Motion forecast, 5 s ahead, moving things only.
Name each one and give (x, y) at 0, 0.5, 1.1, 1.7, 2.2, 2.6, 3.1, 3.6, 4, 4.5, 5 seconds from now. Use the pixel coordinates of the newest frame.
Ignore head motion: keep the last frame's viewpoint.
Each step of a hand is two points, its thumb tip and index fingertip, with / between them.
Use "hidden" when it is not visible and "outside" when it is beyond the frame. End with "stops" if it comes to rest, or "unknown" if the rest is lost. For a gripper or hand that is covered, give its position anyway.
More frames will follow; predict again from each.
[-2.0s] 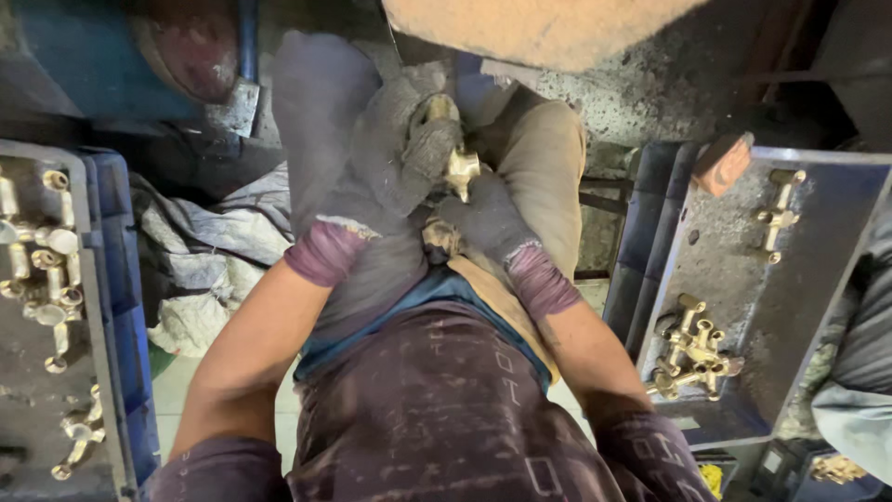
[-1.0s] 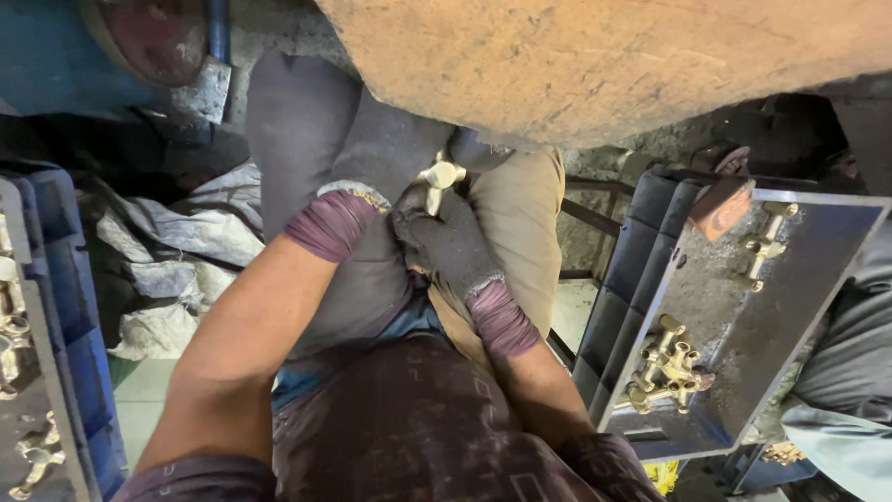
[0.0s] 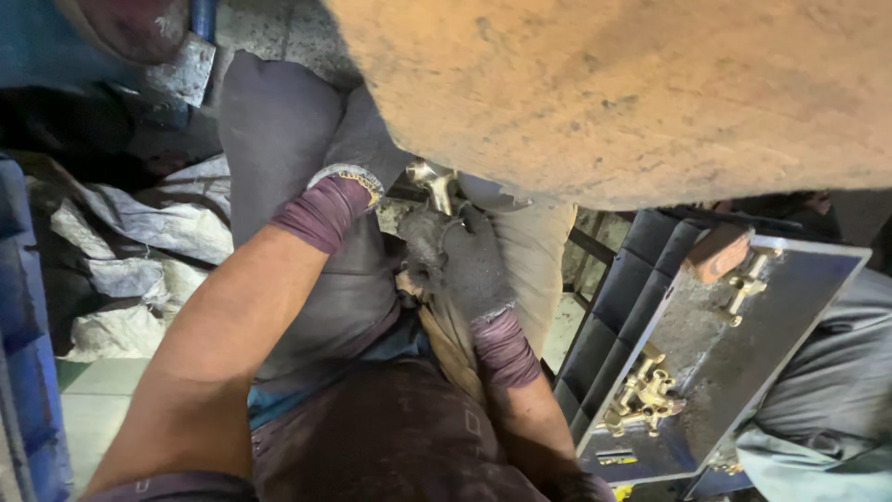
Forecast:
brass faucet body: (433, 174) (431, 168) (489, 332) (487, 219) (475, 199) (476, 190) (463, 190) (542, 287) (548, 447) (511, 381) (481, 259)
left hand: (431, 113)/(429, 91) (406, 103)/(414, 92) (455, 370)/(468, 333) (483, 267)/(489, 231) (484, 264)/(480, 247) (491, 256)/(484, 253) (483, 237)/(475, 231) (509, 332)/(499, 328) (489, 431)/(533, 396) (489, 472)/(490, 442) (491, 342)/(491, 303)
right hand: (449, 231)/(432, 207) (440, 227)/(441, 252) (559, 325)/(575, 282) (534, 190)/(551, 165) (499, 163)/(507, 147) (491, 174)/(494, 148) (479, 143)/(482, 120) (625, 222)/(598, 201) (611, 493)/(617, 459) (573, 291)/(523, 295) (506, 190)/(472, 188)

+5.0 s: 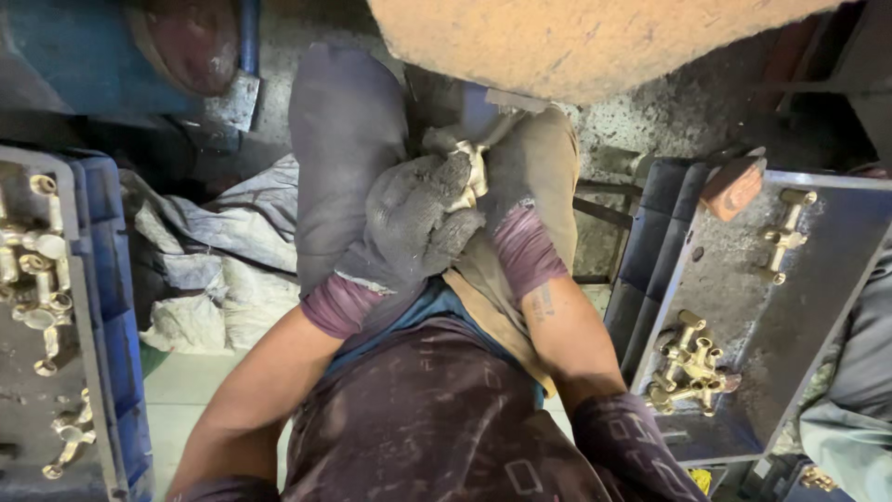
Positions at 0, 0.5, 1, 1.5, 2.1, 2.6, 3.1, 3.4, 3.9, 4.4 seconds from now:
brass faucet body: (470, 172) (464, 151) (454, 151) (450, 144) (456, 238) (481, 187) (468, 164) (470, 164) (465, 161) (458, 151)
left hand: (475, 218)/(464, 163) (461, 148)/(454, 119) (440, 81)/(438, 59) (430, 80)/(434, 72) (390, 153)/(417, 161) (432, 128)/(467, 134) (424, 130)/(461, 142) (424, 142)/(451, 154) (425, 159)/(458, 168) (434, 162)/(462, 173)
right hand: (495, 125)/(462, 127) (478, 131)/(447, 129) (473, 148)/(443, 174) (457, 164)/(435, 176) (532, 264)/(490, 265) (526, 230)/(535, 202) (508, 170)/(519, 145) (529, 165)/(536, 136) (511, 145)/(528, 122) (484, 118)/(495, 92)

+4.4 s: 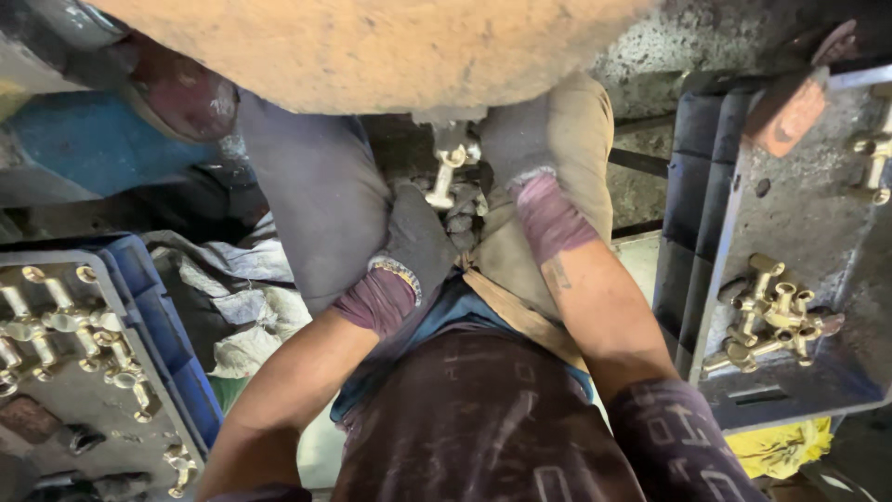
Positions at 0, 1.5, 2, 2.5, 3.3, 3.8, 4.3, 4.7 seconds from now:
brass faucet body: (453, 153) (469, 164) (462, 161) (465, 155) (504, 289) (531, 410) (478, 216) (476, 170)
left hand: (425, 176)/(455, 182) (450, 202)/(431, 174) (405, 152)/(409, 142) (398, 174)/(386, 132) (441, 316)/(416, 270) (543, 498)/(539, 496) (410, 211)/(399, 166) (400, 148)/(406, 126)
right hand: (478, 107)/(486, 76) (461, 148)/(450, 135) (456, 187)/(467, 122) (515, 119)/(495, 131) (560, 280)/(539, 277) (563, 369)/(523, 349) (534, 213)/(535, 185) (530, 154)/(520, 164)

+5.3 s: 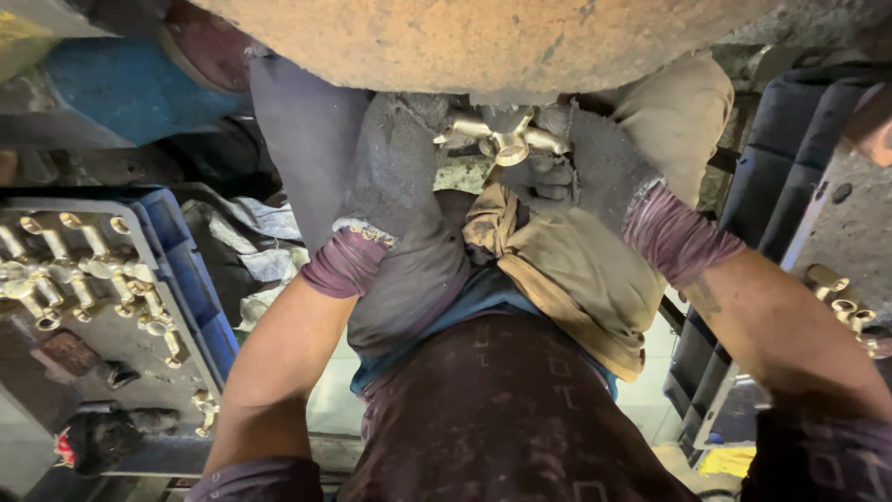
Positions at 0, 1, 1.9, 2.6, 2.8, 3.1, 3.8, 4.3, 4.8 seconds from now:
brass faucet body: (506, 137) (481, 201) (476, 147) (479, 123) (481, 144) (476, 198) (481, 153) (478, 142) (488, 326)
left hand: (438, 122)/(444, 96) (457, 153)/(456, 109) (432, 174)/(432, 134) (417, 166)/(424, 143) (413, 138)/(429, 149) (411, 219)/(393, 163) (417, 201)/(421, 174) (411, 174)/(420, 185) (424, 277)/(434, 265)
right hand: (552, 114)/(540, 135) (497, 277)/(531, 232) (551, 167)/(559, 128) (529, 137)/(547, 119) (535, 145)/(545, 132) (569, 184)/(584, 145) (550, 147)/(566, 125) (559, 130)/(585, 101) (525, 350)/(562, 318)

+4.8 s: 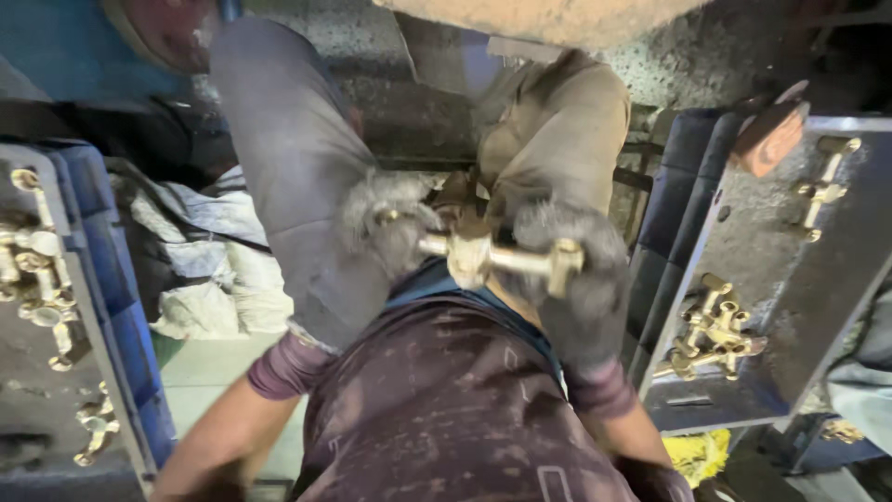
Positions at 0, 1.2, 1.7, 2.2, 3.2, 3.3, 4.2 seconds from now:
brass faucet body: (471, 252) (611, 287) (476, 175) (452, 104) (454, 95) (451, 100) (508, 257)
reddish-brown polishing compound bar: (769, 137) (769, 137) (780, 121) (521, 172) (847, 141) (879, 136) (759, 130)
left hand: (404, 206)/(414, 197) (540, 214)/(572, 200) (438, 183)/(435, 140) (393, 65)/(394, 67) (401, 50)/(397, 50) (395, 59)/(396, 58) (456, 231)/(449, 219)
right hand: (513, 268)/(549, 235) (622, 315)/(646, 297) (752, 127)/(778, 150) (545, 172)/(522, 160) (796, 145)/(810, 126) (837, 132)/(846, 132) (548, 279)/(560, 247)

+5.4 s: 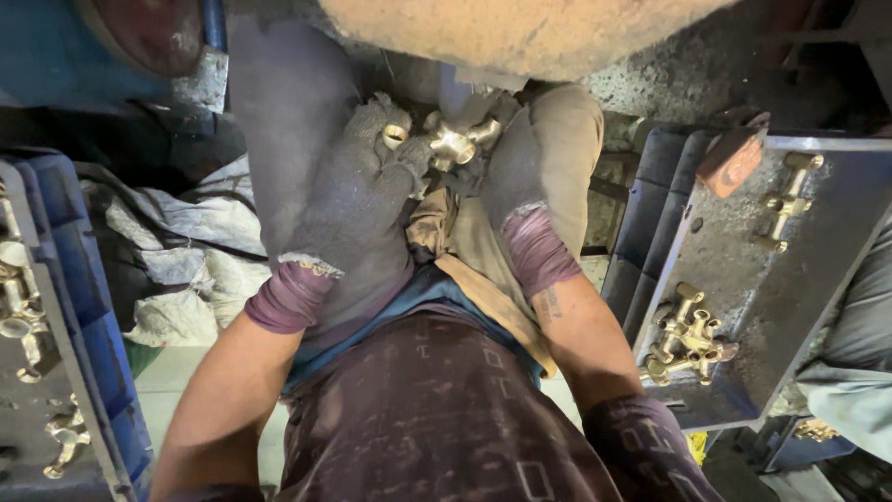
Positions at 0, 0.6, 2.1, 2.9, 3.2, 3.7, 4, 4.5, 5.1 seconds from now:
brass faucet body: (452, 142) (442, 138) (448, 153) (424, 176) (427, 271) (489, 330) (515, 309) (466, 187) (443, 148)
left hand: (421, 154)/(409, 123) (416, 161)/(417, 134) (380, 128)/(394, 105) (311, 107)/(362, 125) (428, 260)/(452, 245) (480, 304)/(492, 285) (447, 256)/(454, 242) (397, 149)/(407, 142) (379, 133)/(384, 88)
right hand: (517, 105)/(473, 102) (460, 133)/(475, 107) (488, 179)/(513, 151) (455, 206)/(485, 172) (491, 346)/(471, 320) (515, 317)/(525, 279) (545, 327)/(559, 302) (508, 223)/(531, 203) (495, 178)/(517, 141)

